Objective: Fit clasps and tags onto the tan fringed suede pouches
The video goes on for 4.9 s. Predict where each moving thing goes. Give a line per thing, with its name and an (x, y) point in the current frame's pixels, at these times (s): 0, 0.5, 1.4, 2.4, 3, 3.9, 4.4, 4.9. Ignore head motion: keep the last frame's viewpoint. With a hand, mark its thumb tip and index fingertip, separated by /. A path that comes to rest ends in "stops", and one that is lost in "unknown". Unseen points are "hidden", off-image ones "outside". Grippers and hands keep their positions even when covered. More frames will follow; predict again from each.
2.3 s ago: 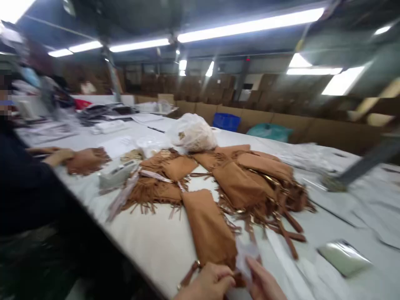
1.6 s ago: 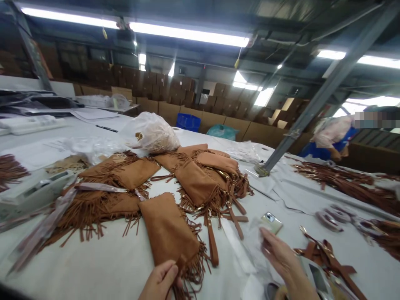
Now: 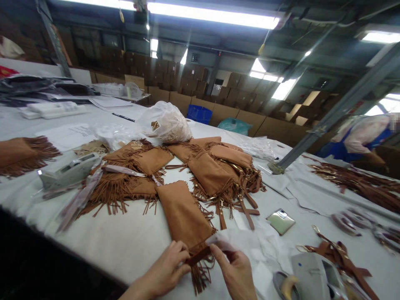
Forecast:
clear plastic sleeve: (228, 242) (224, 239) (206, 269) (172, 272) (161, 289) outside stops
brown wrist strap with gold clasp: (199, 256) (214, 248) (206, 270) (171, 274) (160, 290) outside stops
left hand: (191, 267)/(195, 267) (193, 266)/(195, 262) (185, 254)/(183, 248) (178, 257)/(174, 279) (179, 247)/(173, 263) (168, 271)/(170, 289) (167, 268)/(168, 287) (165, 269)/(165, 289)
right hand: (211, 243)/(209, 243) (198, 256)/(197, 258) unknown

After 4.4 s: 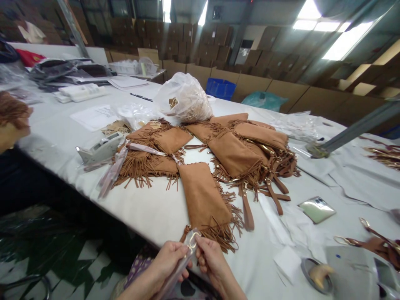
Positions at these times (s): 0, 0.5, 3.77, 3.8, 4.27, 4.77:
clear plastic sleeve: (179, 268) (180, 267) (191, 250) (191, 251) (188, 254) (181, 265)
brown wrist strap with gold clasp: (179, 269) (179, 267) (188, 250) (188, 251) (187, 255) (180, 266)
right hand: (198, 232)/(198, 250) (195, 232)/(194, 250) (227, 273)/(222, 281) (227, 273)/(222, 281) (195, 246)/(199, 263) (194, 244)/(195, 255)

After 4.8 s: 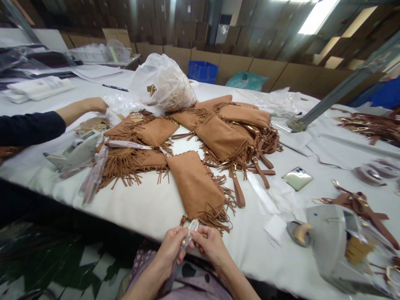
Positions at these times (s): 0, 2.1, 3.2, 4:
tan fringed suede pouch: (196, 186) (196, 186) (200, 195) (197, 185)
clear plastic sleeve: (180, 252) hidden (179, 252) (194, 263)
brown wrist strap with gold clasp: (179, 253) hidden (179, 252) (194, 263)
right hand: (190, 230)/(193, 239) (239, 239)/(228, 249) (218, 203)/(218, 199) (206, 237)/(197, 229)

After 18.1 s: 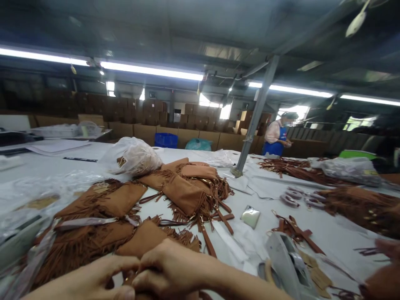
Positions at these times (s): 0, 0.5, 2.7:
tan fringed suede pouch: (156, 292) (174, 283) (223, 251)
right hand: (137, 285)/(141, 284) (164, 250)/(166, 264) (230, 242)/(223, 239)

